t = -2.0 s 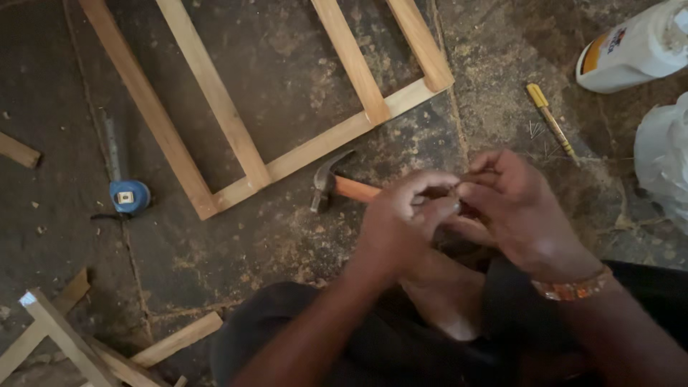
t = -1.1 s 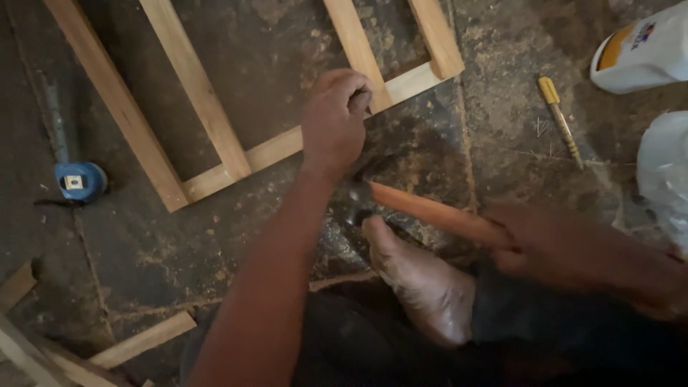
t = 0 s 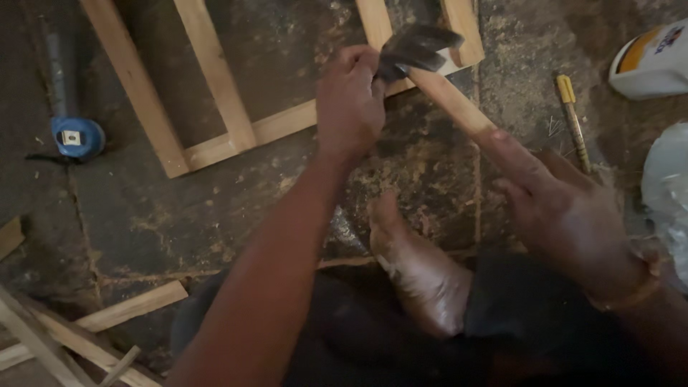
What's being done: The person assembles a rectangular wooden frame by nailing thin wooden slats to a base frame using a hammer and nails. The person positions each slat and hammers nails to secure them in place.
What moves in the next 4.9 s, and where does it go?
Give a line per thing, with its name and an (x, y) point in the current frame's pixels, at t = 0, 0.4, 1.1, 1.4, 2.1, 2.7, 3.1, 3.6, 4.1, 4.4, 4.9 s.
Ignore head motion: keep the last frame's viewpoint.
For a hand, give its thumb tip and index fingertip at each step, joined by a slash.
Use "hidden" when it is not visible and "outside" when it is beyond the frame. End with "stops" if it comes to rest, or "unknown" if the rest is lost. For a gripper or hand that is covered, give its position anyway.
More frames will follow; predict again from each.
claw hammer with wooden handle: (457, 108) (454, 108) (500, 92) (487, 91) (487, 94) (470, 86) (473, 129) (505, 166) (513, 147) (485, 138) (516, 179)
pale wooden slat with a knot: (38, 342) (38, 342) (38, 342) (38, 342) (38, 342) (38, 342) (38, 342) (38, 342) (38, 342) outside outside
left hand: (377, 80)/(375, 58) (377, 76)/(378, 59) (393, 92)/(376, 40) (391, 94)/(373, 38) (388, 87)/(371, 35) (386, 88)/(370, 36) (378, 82)/(365, 34) (375, 64)/(362, 40) (151, 253)/(109, 248) (151, 363)/(115, 380) (19, 366)/(23, 349)
right hand: (494, 191)/(497, 137) (499, 176)/(485, 134) (517, 169)/(527, 116) (524, 162)/(516, 122) (503, 156)/(504, 126) (504, 156)/(502, 117) (517, 198)/(522, 150) (502, 216)/(515, 169) (406, 215)/(405, 175) (422, 221)/(424, 179) (514, 221)/(541, 185)

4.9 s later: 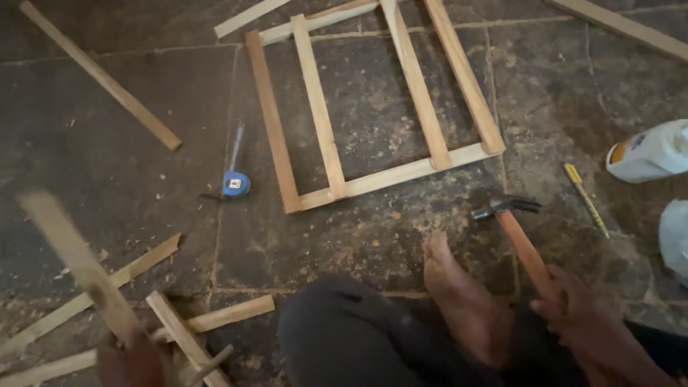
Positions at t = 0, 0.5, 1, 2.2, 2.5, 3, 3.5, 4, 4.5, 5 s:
claw hammer with wooden handle: (529, 258) (510, 240) (504, 253) (504, 244) (506, 242) (506, 243) (502, 244) (505, 246) (508, 231) (518, 228)
pale wooden slat with a knot: (97, 285) (318, 85) (354, 75) (354, 68) (354, 68) (354, 68) (354, 68) (354, 68) (365, 62) (375, 62)
left hand: (132, 318)/(131, 314) (320, 97)/(328, 98) (353, 92)/(357, 92) (335, 88)/(322, 82) (327, 103)/(295, 95) (317, 107)/(302, 98) (316, 105)/(299, 95) (325, 107)/(301, 95) (391, 162)/(390, 119) (385, 156)/(394, 133)
right hand: (535, 302)/(556, 274) (519, 285)/(536, 258) (501, 284)/(517, 264) (502, 283)/(515, 264) (505, 283)/(517, 261) (502, 284)/(517, 262) (500, 280)/(515, 261) (492, 265)/(505, 247) (507, 265)/(519, 254) (509, 259)/(524, 247)

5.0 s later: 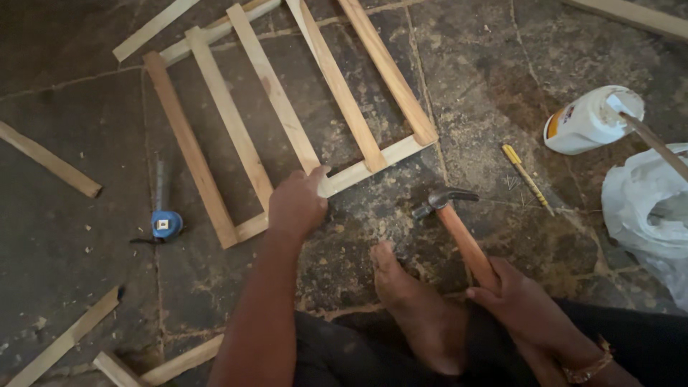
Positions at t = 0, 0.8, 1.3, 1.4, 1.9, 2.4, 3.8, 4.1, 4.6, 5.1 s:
claw hammer with wooden handle: (473, 253) (476, 269) (482, 266) (482, 266) (482, 266) hidden (469, 227) (445, 228) (373, 199) (352, 191)
pale wooden slat with a knot: (279, 102) (268, 94) (294, 137) stops
small metal nail: hidden hidden hidden hidden (487, 217) (388, 201) (319, 179) (319, 178) hidden hidden
left hand: (317, 198)/(324, 169) (311, 196)/(309, 157) (367, 245)/(355, 221) (371, 259)/(367, 251) (412, 243)/(411, 208) (383, 208)/(389, 199) (316, 180)/(318, 175) (318, 181)/(318, 178) (318, 182)/(312, 176) (318, 183)/(315, 171)
right hand: (467, 289)/(484, 269) (495, 268)/(500, 250) (520, 213)/(522, 211) (516, 212)/(523, 211) (497, 202)/(490, 196) (394, 193)/(382, 197) (459, 269)/(461, 236) (451, 282)/(463, 259) (396, 252)/(395, 206) (386, 237)/(365, 199)

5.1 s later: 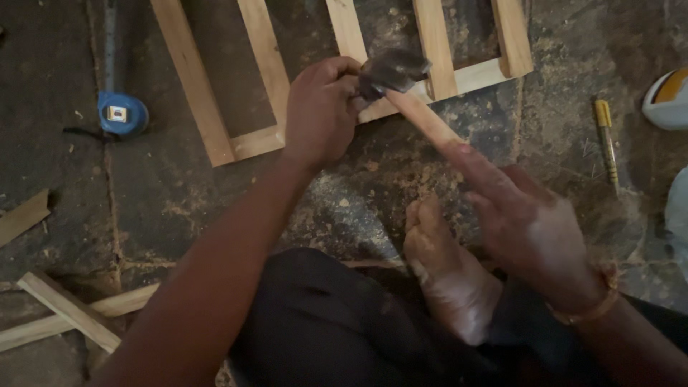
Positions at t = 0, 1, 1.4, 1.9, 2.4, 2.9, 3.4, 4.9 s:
claw hammer with wooden handle: (432, 127) (437, 136) (480, 156) (480, 197) (480, 190) (477, 130) (441, 126) (443, 125)
left hand: (364, 101)/(364, 84) (362, 98)/(360, 83) (375, 129)/(371, 70) (368, 122)/(372, 73) (362, 125)/(368, 75) (363, 124)/(361, 69) (366, 122)/(356, 88) (359, 113)/(350, 84)
right hand: (470, 198)/(459, 146) (470, 204)/(460, 154) (499, 231)/(507, 168) (490, 244)/(498, 202) (494, 244)/(502, 195) (499, 203)/(513, 147) (482, 177)/(471, 145) (487, 178)/(475, 147)

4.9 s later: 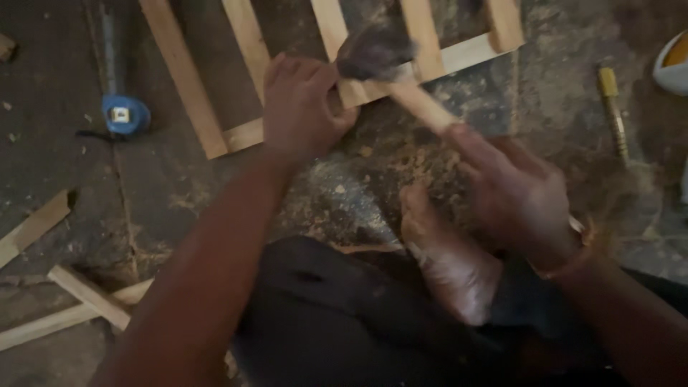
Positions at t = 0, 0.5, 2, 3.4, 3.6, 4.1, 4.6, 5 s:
claw hammer with wooden handle: (428, 110) (429, 122) (488, 222) (488, 222) (486, 214) (525, 140) (414, 120) (401, 131)
left hand: (352, 104)/(341, 75) (358, 108)/(350, 57) (356, 100)/(346, 50) (344, 94)/(350, 85) (349, 95)/(352, 75) (351, 94)/(345, 72) (350, 99)/(329, 44) (346, 99)/(326, 42)
right hand: (478, 162)/(461, 130) (472, 167)/(449, 136) (539, 147)/(539, 141) (492, 146)/(497, 134) (484, 225)/(490, 199) (512, 219)/(534, 157) (468, 176)/(450, 133) (462, 172)/(432, 134)

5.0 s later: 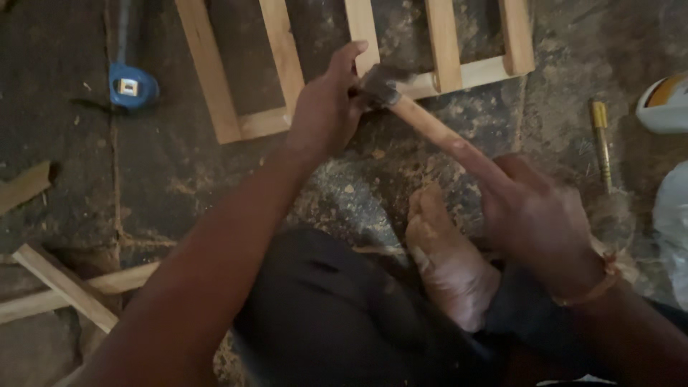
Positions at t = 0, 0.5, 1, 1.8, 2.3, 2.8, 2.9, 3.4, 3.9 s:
claw hammer with wooden handle: (439, 131) (441, 108) (435, 119) (435, 116) (428, 129) (452, 110) (438, 121) (505, 206) (495, 220)
slatted wooden frame: (360, 38) (360, 38) (360, 38) (360, 38) (360, 38) (360, 38) (360, 38) (360, 38) outside
pale wooden slat with a knot: (361, 24) (361, 24) (361, 24) (361, 24) (361, 24) (361, 24) (361, 24) (361, 24) outside
left hand: (367, 100)/(359, 42) (369, 113)/(351, 37) (369, 108)/(354, 31) (362, 96)/(358, 40) (371, 96)/(372, 54) (369, 104)/(361, 42) (365, 102)/(357, 45) (399, 57)/(353, 17) (364, 121)/(341, 87)
right hand: (482, 178)/(462, 139) (485, 173)/(474, 125) (476, 172)/(459, 136) (473, 169)/(462, 135) (469, 166)/(456, 138) (480, 161)/(468, 130) (476, 161)/(463, 134) (503, 251)/(514, 215) (625, 97)/(560, 108)

